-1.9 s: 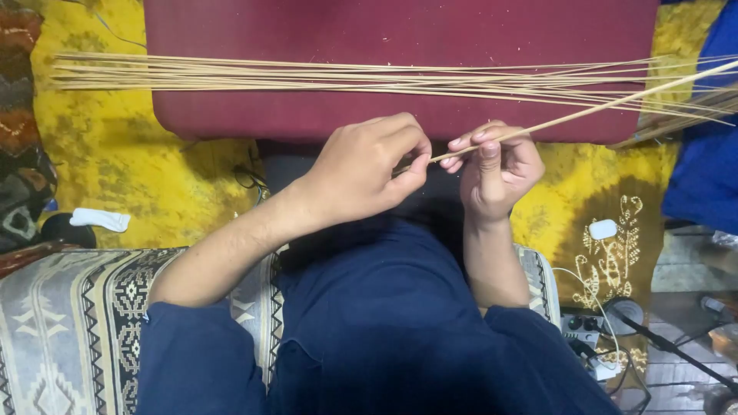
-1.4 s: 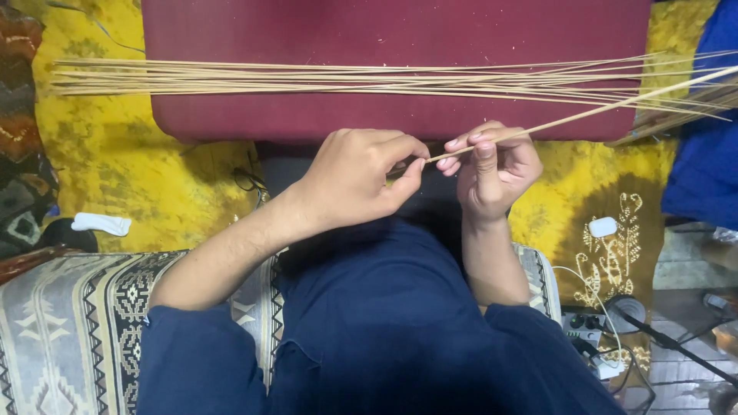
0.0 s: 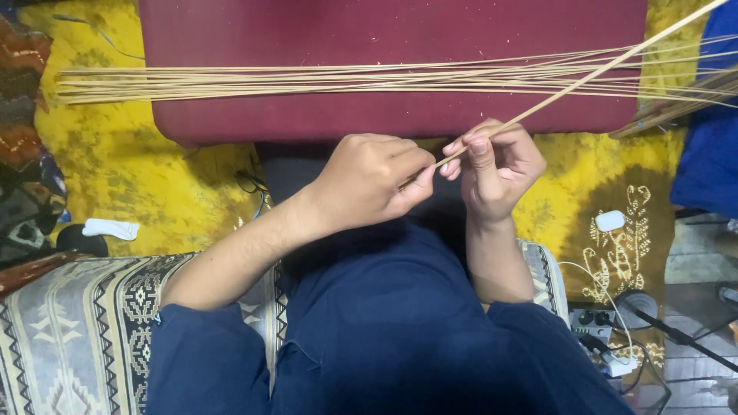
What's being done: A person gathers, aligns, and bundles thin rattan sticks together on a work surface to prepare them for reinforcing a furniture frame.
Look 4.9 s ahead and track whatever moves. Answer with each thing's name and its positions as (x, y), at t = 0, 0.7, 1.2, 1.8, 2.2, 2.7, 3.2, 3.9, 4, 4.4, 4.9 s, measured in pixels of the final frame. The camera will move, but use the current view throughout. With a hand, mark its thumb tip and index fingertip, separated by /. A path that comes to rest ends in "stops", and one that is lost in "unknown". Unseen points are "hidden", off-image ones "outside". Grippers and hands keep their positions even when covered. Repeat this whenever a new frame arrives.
single thin rattan stick: (640, 48) (642, 55) (622, 62) (616, 59) (644, 70) (501, 127) (410, 142) (300, 90) (301, 92) (291, 87) (284, 89)
left hand: (432, 168)/(425, 171) (429, 167)/(428, 165) (434, 171)/(422, 165) (426, 165)/(419, 168) (401, 134)/(397, 143) (353, 149)/(358, 153) (304, 130)/(308, 140) (336, 111)/(280, 76) (335, 108)/(329, 97) (329, 105)/(328, 99) (309, 101)/(309, 95)
right hand: (479, 135)/(472, 143) (483, 134)/(478, 140) (478, 134)/(480, 142) (476, 130)/(478, 140) (483, 129)/(476, 135) (512, 120)/(509, 123) (413, 181)/(412, 169) (363, 136)/(367, 147) (360, 133)/(359, 141) (356, 126)/(357, 139) (354, 130)/(360, 141)

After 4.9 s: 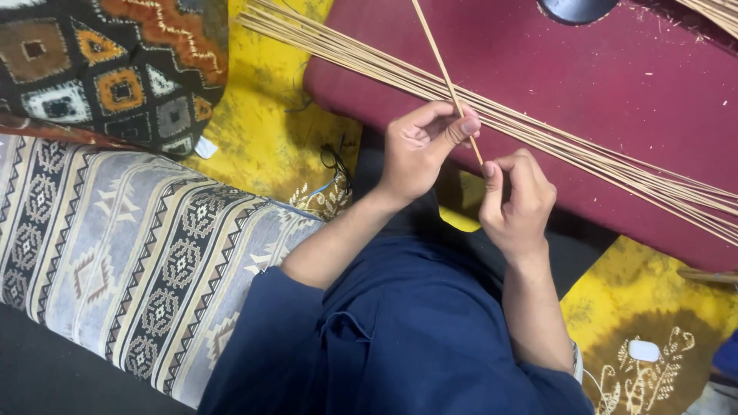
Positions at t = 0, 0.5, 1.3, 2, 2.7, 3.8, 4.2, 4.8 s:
single thin rattan stick: (454, 98) (470, 97) (449, 98) (453, 100) (451, 101) (452, 101) (458, 105) (470, 107)
left hand: (475, 118)/(475, 113) (492, 120)/(491, 115) (463, 104)/(463, 99) (478, 120)/(479, 125) (473, 118)/(474, 123) (475, 117)/(476, 110) (484, 146)/(488, 142) (500, 154)/(499, 157)
right hand: (493, 159)/(489, 171) (493, 156)/(493, 156) (477, 155)/(488, 149) (468, 161)/(466, 166) (470, 162)/(471, 166) (479, 171)/(470, 172) (490, 166)/(482, 166) (508, 191)/(497, 190)

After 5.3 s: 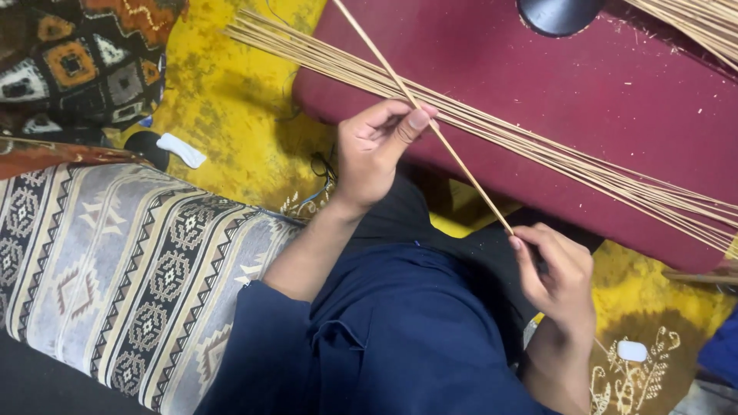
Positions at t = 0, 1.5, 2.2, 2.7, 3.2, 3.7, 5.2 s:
single thin rattan stick: (429, 121) (473, 177) (488, 190) stops
left hand: (426, 111)/(432, 113) (491, 198)/(498, 192) (481, 185)/(488, 182) (484, 181)/(489, 176) (484, 186)/(487, 178) (476, 176)/(479, 173) (484, 184)/(489, 184)
right hand: (515, 237)/(507, 234) (533, 238)/(527, 237) (532, 231)/(522, 229) (534, 230)/(526, 227) (534, 234)/(523, 232) (527, 231)/(517, 229) (525, 228)/(514, 221)

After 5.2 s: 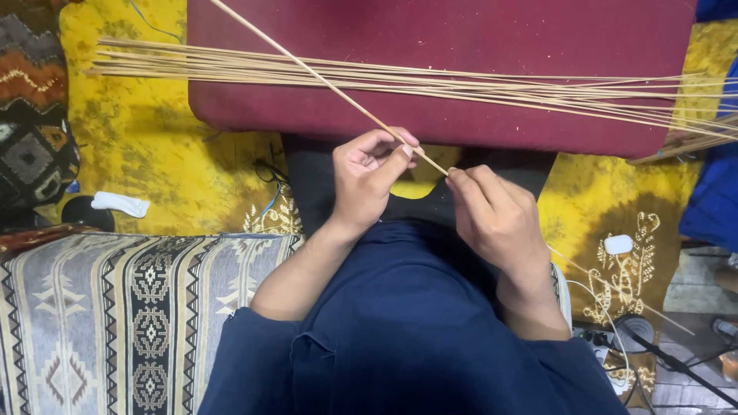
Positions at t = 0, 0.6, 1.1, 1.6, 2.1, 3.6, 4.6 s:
single thin rattan stick: (421, 153) (425, 154) (426, 156) (430, 155) (432, 160) (448, 156) (499, 181)
left hand: (411, 146)/(416, 145) (408, 144)/(421, 142) (405, 143)/(419, 140) (404, 136)/(417, 133) (400, 135)/(413, 133) (388, 131)/(390, 119) (408, 147)/(408, 139)
right hand: (461, 179)/(449, 175) (468, 175)/(456, 174) (475, 178)/(456, 176) (476, 176)/(454, 169) (467, 177)/(447, 168) (475, 168)/(460, 163) (485, 172)/(469, 167)

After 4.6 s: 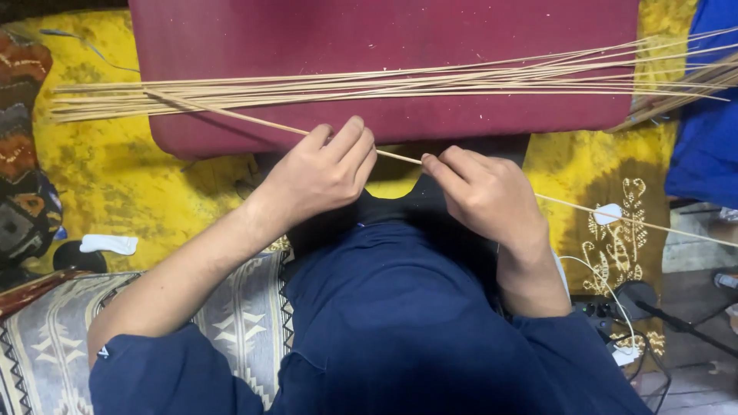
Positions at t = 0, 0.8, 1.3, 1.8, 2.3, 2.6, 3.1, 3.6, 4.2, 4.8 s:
single thin rattan stick: (461, 174) (390, 152) (350, 130) (340, 141) (358, 154) (364, 152) (356, 161) (343, 165) (341, 168) (317, 155)
left hand: (365, 153)/(366, 144) (356, 150)/(356, 144) (213, 127)/(218, 138) (319, 136)/(321, 137) (437, 159)/(437, 155) (426, 149)/(427, 148) (420, 156)/(421, 158) (414, 163)/(420, 167) (411, 167)/(416, 171) (414, 156)/(414, 161)
right hand: (447, 167)/(431, 163) (451, 151)/(435, 151) (502, 124)/(489, 126) (467, 139)/(462, 132) (456, 155)/(448, 152) (476, 149)/(457, 155) (457, 157)/(444, 164) (445, 164)/(432, 169) (445, 165)/(430, 172) (440, 161)/(428, 164)

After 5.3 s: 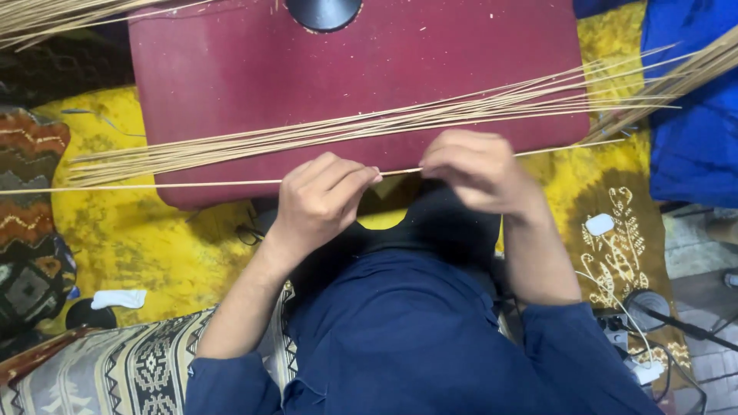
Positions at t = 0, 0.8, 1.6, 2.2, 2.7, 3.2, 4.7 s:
single thin rattan stick: (294, 180) (305, 184) (298, 191) (244, 208) (241, 205) (219, 190) (246, 175)
left hand: (372, 171)/(375, 174) (369, 173)/(373, 175) (373, 179)/(373, 177) (380, 183)/(385, 184) (382, 186)/(382, 187) (319, 170)/(325, 171) (356, 161)/(364, 164)
right hand: (425, 165)/(422, 176) (411, 167)/(410, 168) (415, 173)/(414, 170) (406, 179)/(405, 182) (418, 180)/(408, 185) (527, 137)/(515, 135) (504, 155)/(502, 152)

